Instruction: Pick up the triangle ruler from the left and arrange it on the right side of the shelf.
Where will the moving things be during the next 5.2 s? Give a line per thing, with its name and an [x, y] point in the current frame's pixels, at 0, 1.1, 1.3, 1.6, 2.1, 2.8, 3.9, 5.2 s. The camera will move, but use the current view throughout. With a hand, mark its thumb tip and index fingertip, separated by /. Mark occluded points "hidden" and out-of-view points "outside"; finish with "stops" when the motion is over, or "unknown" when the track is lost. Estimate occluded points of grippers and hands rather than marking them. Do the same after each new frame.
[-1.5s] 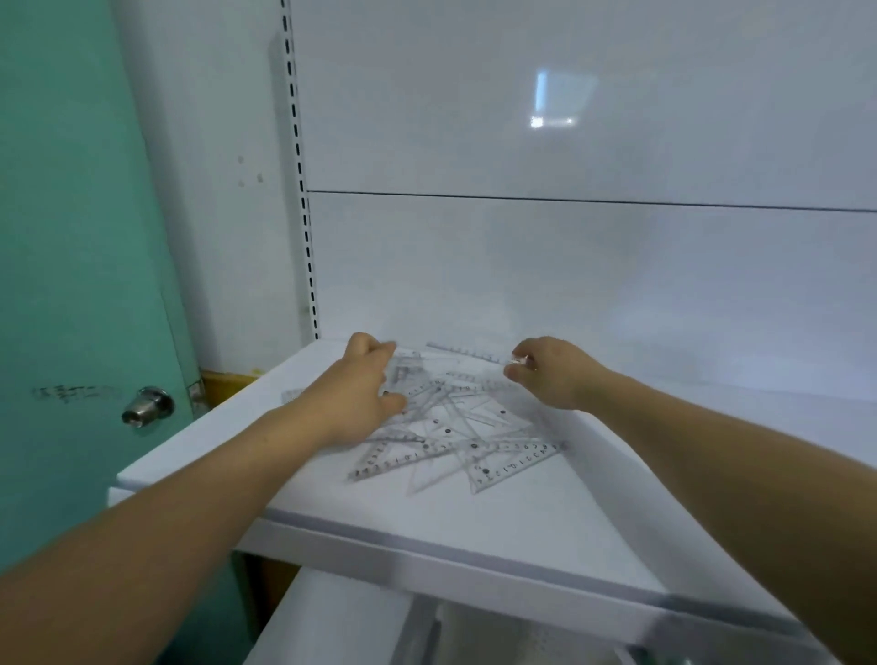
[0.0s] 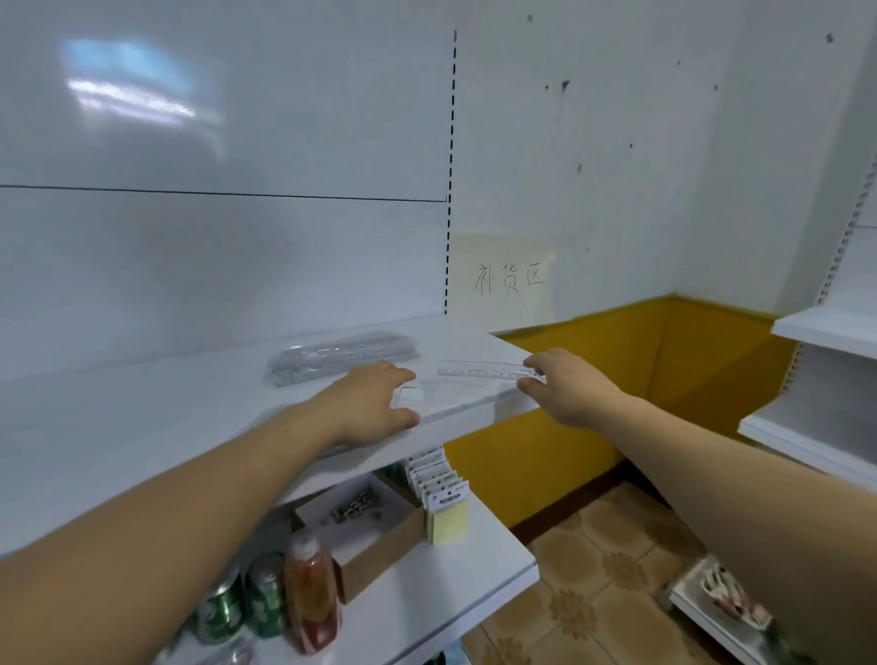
clear straight ruler: [486, 370] [389, 340] [414, 343] [436, 341] [436, 341] hidden hidden hidden
clear triangle ruler: [445, 392] [446, 387] [455, 384] [472, 386] [462, 381] hidden hidden hidden
left hand: [421, 413]/[415, 367] [436, 401]/[416, 369] [446, 394]/[427, 364] [465, 390]/[454, 365] [460, 381]/[435, 357] outside outside outside
right hand: [517, 375]/[523, 356] [394, 348]/[387, 337] [427, 342]/[418, 327] [460, 352]/[453, 339] [461, 350]/[454, 340] [70, 408]/[81, 368] outside outside

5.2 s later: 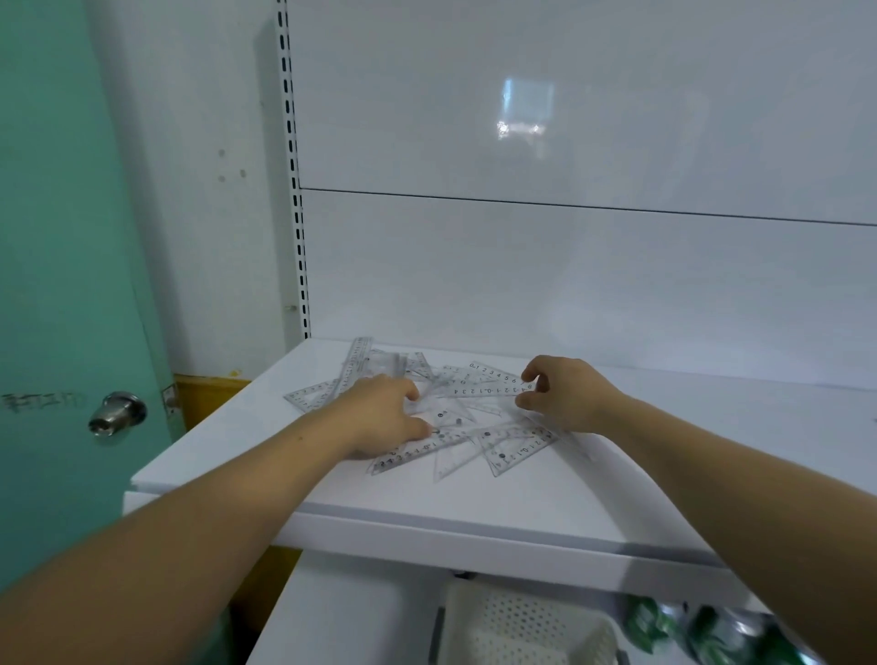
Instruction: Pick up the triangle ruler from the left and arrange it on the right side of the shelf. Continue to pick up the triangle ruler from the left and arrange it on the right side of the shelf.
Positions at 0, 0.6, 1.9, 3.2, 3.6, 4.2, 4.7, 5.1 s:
clear triangle ruler: [485, 383] [502, 374] outside outside outside outside hidden hidden
clear triangle ruler: [436, 410] [447, 386] outside outside outside outside outside outside
left hand: [433, 423]/[420, 387] [436, 386]/[438, 342] outside outside outside outside outside [664, 542]/[599, 481]
right hand: [517, 394]/[523, 379] [536, 388]/[545, 373] outside outside outside outside outside [747, 482]/[692, 426]

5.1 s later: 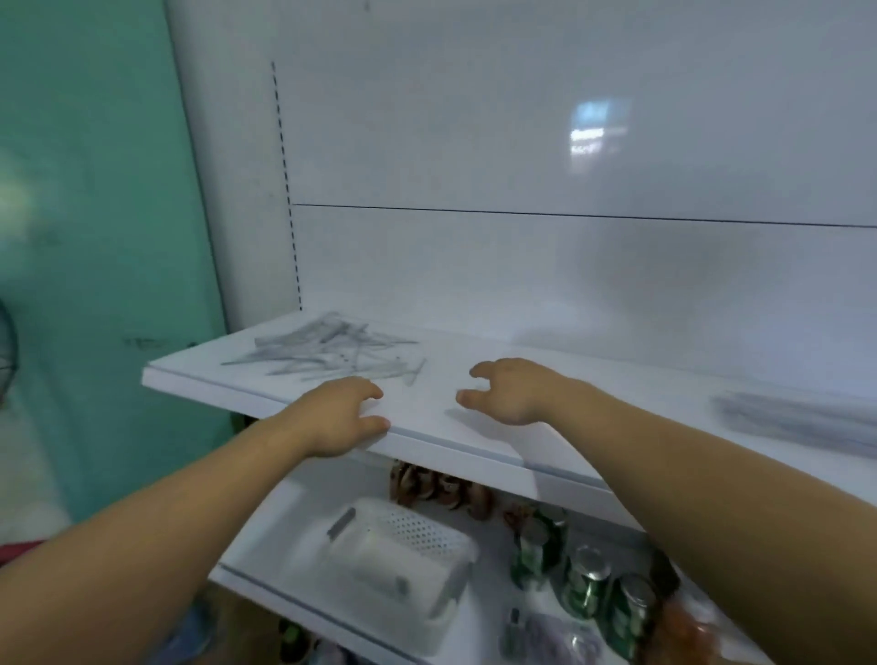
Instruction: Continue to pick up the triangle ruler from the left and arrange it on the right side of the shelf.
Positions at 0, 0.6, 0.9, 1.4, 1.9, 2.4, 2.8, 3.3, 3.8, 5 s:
clear triangle ruler with bold numbers: hidden hidden hidden [273, 333] [271, 339] [276, 335] [283, 339] [473, 377] [693, 396] [830, 489]
clear triangle ruler with faint marks: hidden hidden hidden [331, 334] [350, 339] [366, 335] [391, 340] [596, 389] [783, 418] outside
left hand: [391, 420]/[382, 389] [289, 358]/[274, 328] [284, 355]/[283, 344] [282, 348]/[289, 337] [271, 343]/[289, 328] [274, 333]/[293, 322] [285, 331]/[305, 319] [453, 361]/[468, 347] [648, 389]/[658, 372] [756, 470]/[732, 433]
right hand: [454, 390]/[469, 365] [321, 338]/[331, 323] [300, 343]/[314, 327] [348, 333]/[340, 332] [367, 335]/[378, 341] [386, 343]/[392, 338] [416, 345]/[420, 341] [648, 421]/[650, 410] outside/[871, 441] outside

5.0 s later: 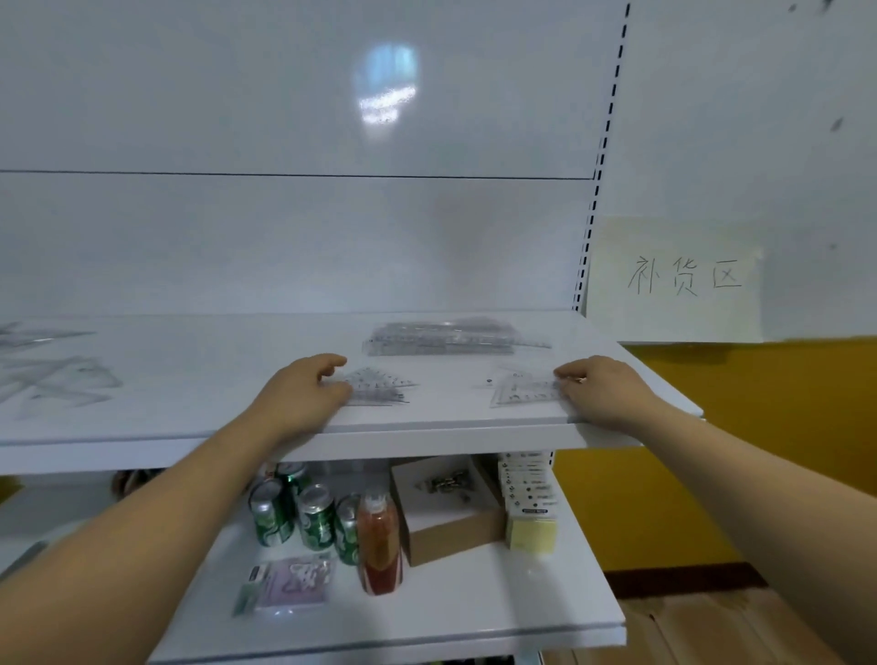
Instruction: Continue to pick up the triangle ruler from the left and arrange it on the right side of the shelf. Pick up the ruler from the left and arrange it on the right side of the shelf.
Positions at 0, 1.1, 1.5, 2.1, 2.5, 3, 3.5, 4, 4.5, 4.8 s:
clear triangle ruler with bold numbers: [373, 384] [334, 387] stops
clear triangle ruler with faint marks: hidden hidden [64, 374] [64, 374] [50, 365] [92, 346] [99, 322] [77, 324] [41, 357] [8, 388]
left hand: [348, 383]/[345, 357] [247, 394]/[233, 358] outside outside outside outside outside outside outside outside
right hand: [559, 378]/[552, 372] [329, 363]/[352, 334] [45, 403]/[104, 362] [29, 361]/[40, 332] [34, 356]/[34, 345] [80, 324]/[85, 313] [68, 308]/[86, 294] [50, 297]/[66, 285] [16, 331]/[25, 323] [6, 379]/[1, 372]

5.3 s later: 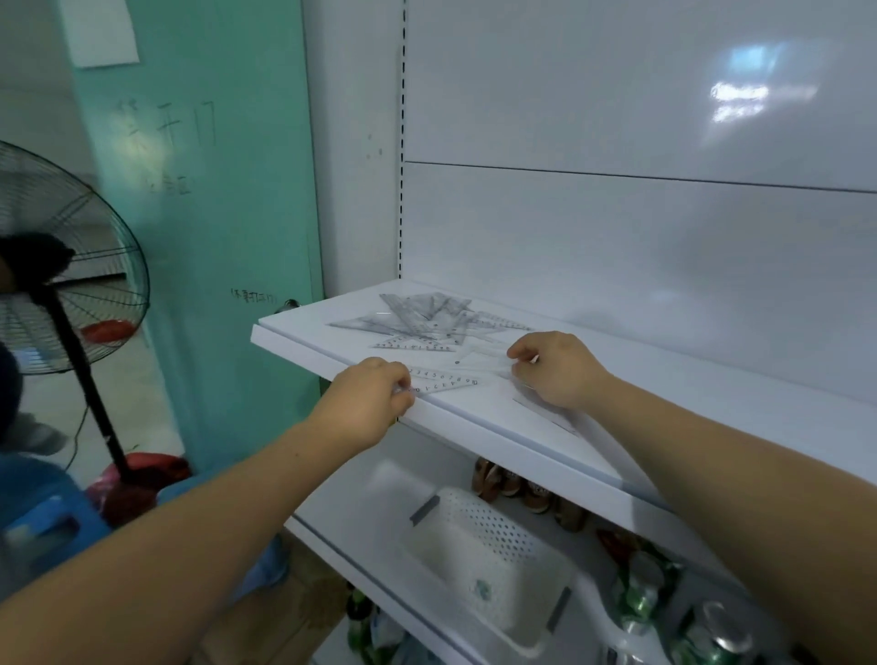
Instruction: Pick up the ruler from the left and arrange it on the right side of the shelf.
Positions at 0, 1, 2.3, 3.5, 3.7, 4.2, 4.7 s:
clear triangle ruler with faint marks: [482, 358] [643, 340] outside hidden hidden hidden hidden
clear triangle ruler with bold numbers: [437, 380] [502, 342] outside outside stops
left hand: [412, 386]/[408, 383] [465, 323]/[478, 291] outside outside outside/[840, 493] [434, 407]/[420, 371] [371, 329]/[360, 308]
right hand: [519, 362]/[509, 353] [668, 372]/[680, 347] outside outside outside [532, 362]/[547, 336] [407, 316]/[433, 305]

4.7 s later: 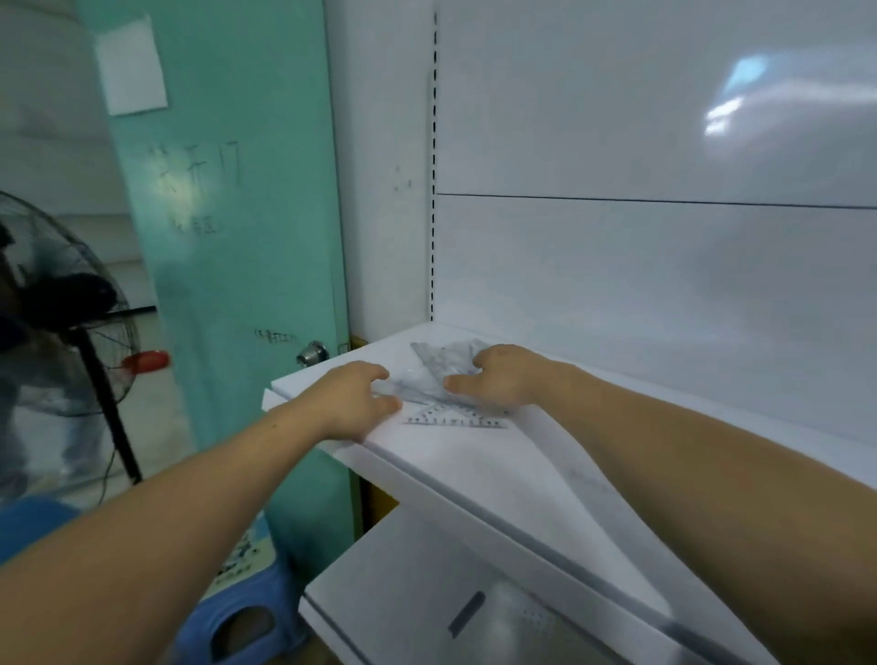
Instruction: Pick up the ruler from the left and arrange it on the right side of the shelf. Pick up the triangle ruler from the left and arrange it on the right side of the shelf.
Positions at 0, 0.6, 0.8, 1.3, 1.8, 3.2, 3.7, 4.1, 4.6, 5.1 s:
clear straight ruler: [433, 362] [462, 352] [464, 360] [501, 363] [692, 390] outside hidden hidden hidden hidden
clear triangle ruler: hidden [441, 384] [438, 381] [459, 372] [588, 416] outside outside outside outside hidden
left hand: [401, 398]/[388, 368] [423, 376]/[422, 358] [422, 372]/[412, 362] [424, 350]/[440, 333] [576, 410]/[581, 361] outside outside outside outside [576, 532]/[545, 467]
right hand: [444, 381]/[474, 361] [500, 356]/[510, 364] [522, 358]/[523, 369] [543, 384]/[569, 370] [776, 443]/[808, 421] outside unknown

